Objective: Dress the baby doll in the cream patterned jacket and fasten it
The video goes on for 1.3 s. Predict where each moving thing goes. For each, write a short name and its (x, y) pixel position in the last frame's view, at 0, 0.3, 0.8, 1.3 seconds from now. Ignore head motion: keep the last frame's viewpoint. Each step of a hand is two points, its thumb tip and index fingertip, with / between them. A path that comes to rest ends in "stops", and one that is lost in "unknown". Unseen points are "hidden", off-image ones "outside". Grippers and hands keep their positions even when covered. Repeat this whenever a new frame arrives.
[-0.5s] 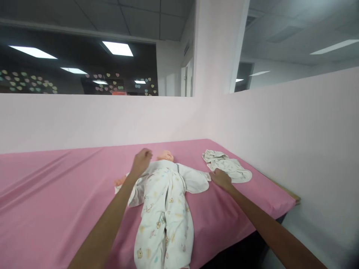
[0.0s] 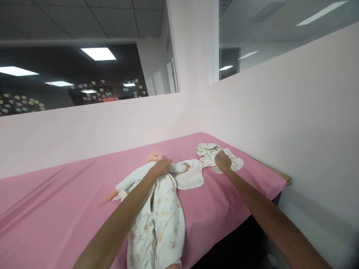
left hand: (167, 170)/(170, 168) (177, 170)/(177, 166) (182, 171)/(183, 165) (179, 167)/(180, 163)
right hand: (217, 157)/(215, 157) (199, 158)/(203, 158) (196, 163)/(195, 165) (195, 163)/(193, 167)

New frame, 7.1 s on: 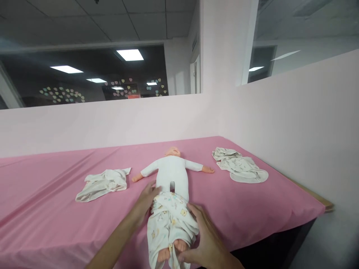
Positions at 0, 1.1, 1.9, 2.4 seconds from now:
patterned baby pants: (171, 220) (175, 231) (172, 260) (167, 232)
left hand: (162, 183)/(161, 180) (171, 245)/(168, 215) outside/(146, 245) (151, 182)/(155, 169)
right hand: (184, 259)/(187, 205) (179, 224)/(182, 213) (201, 231)/(198, 231) (185, 182)/(179, 179)

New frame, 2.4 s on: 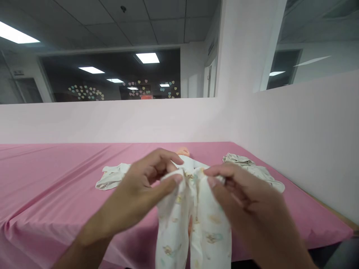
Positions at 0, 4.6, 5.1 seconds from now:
patterned baby pants: (194, 220) (109, 204) hidden
left hand: (179, 176)/(179, 166) (124, 180)/(126, 180) unknown

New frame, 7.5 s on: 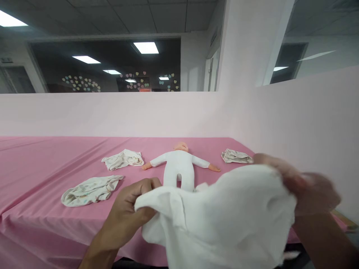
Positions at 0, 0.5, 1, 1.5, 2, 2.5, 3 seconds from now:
cream patterned jacket: (224, 220) (167, 246) (184, 224) (184, 202) (171, 215) (172, 221) (158, 234)
left hand: (161, 204)/(145, 210) (172, 213)/(155, 225) (158, 182)/(156, 184) (140, 170)/(142, 167) (140, 171)/(125, 174) (130, 186)/(127, 192) (97, 183)/(100, 189)
right hand: (268, 176)/(234, 185) (188, 258)/(186, 246) (204, 179)/(213, 185) (211, 166)/(218, 170) (209, 175)/(223, 182) (217, 186)/(227, 193) (228, 184)/(237, 193)

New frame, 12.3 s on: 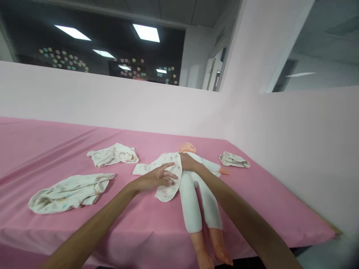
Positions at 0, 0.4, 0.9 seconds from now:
cream patterned jacket: (166, 169) (165, 178) (163, 165)
left hand: (172, 181)/(175, 163) (171, 161)/(172, 156) (209, 171)/(210, 164)
right hand: (175, 159)/(173, 159) (228, 179)/(229, 185) (223, 174)/(219, 177)

